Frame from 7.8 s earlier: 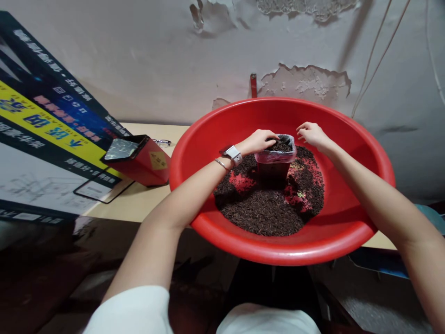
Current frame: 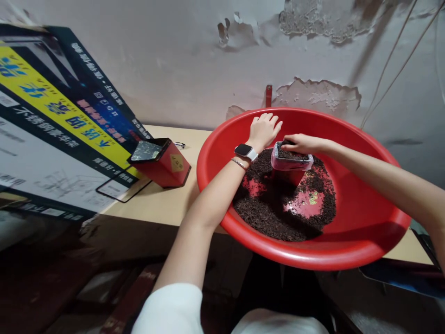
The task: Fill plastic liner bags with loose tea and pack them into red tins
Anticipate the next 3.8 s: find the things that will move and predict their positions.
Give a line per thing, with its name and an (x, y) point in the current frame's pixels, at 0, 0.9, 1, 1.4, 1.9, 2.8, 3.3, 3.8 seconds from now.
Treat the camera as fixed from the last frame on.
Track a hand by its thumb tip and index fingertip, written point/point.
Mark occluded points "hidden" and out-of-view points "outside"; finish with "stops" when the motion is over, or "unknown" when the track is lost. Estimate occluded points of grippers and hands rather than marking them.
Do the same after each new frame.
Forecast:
left hand: (280, 122)/(279, 119) (283, 125)/(280, 125) (284, 125)/(281, 125) (284, 124)/(282, 124) (280, 119)/(277, 120) (303, 162)/(302, 151) (299, 155)/(298, 152) (269, 143)/(267, 152)
right hand: (279, 152)/(280, 152) (272, 182)/(273, 185) (269, 197)/(274, 196) (256, 215)/(257, 212) (282, 151)/(282, 147) (320, 139)/(316, 148) (320, 152)/(314, 152) (309, 149)/(309, 161)

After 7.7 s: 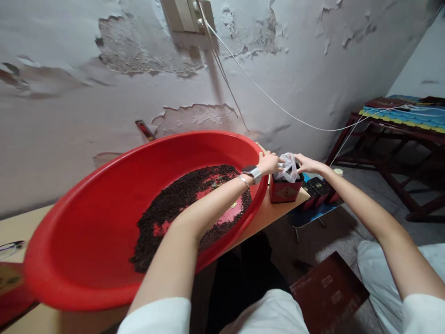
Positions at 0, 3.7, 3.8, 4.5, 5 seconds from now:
clear plastic liner bag: (288, 167) (282, 175) (280, 175) hidden hidden
black tin lid: hidden (287, 161) (297, 152) (308, 161) (291, 173)
left hand: (283, 172)/(283, 166) (293, 188)/(293, 175) (294, 187)/(294, 175) (297, 151)/(295, 146) (306, 170)/(304, 166)
right hand: (292, 175)/(287, 159) (290, 165)/(290, 163) (299, 157)/(299, 156) (303, 162)/(313, 156) (306, 174)/(301, 169)

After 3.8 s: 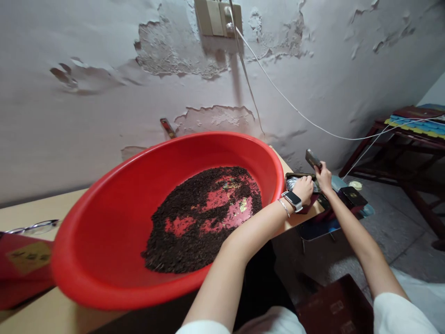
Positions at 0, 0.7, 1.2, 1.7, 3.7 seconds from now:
black tin lid: (314, 161) (327, 173) (306, 183) (299, 178) (300, 184)
left hand: (309, 199)/(309, 186) (316, 162)/(314, 156) (324, 182)/(321, 177) (325, 182)/(319, 170) unknown
right hand: (316, 167)/(315, 165) (322, 174)/(332, 168) (324, 187)/(318, 180) (322, 189)/(319, 180) (285, 165)/(286, 172)

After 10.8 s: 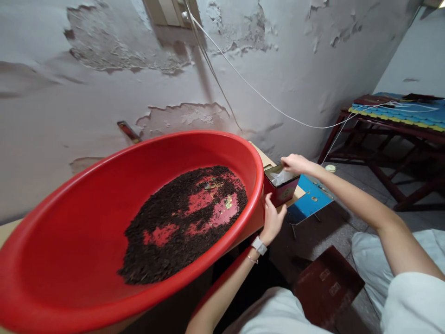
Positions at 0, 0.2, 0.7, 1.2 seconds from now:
clear plastic liner bag: (282, 175) (286, 169) (295, 169) (289, 174)
right hand: (286, 168)/(283, 169) (295, 158)/(294, 159) (310, 166)/(309, 170) (295, 178)/(291, 165)

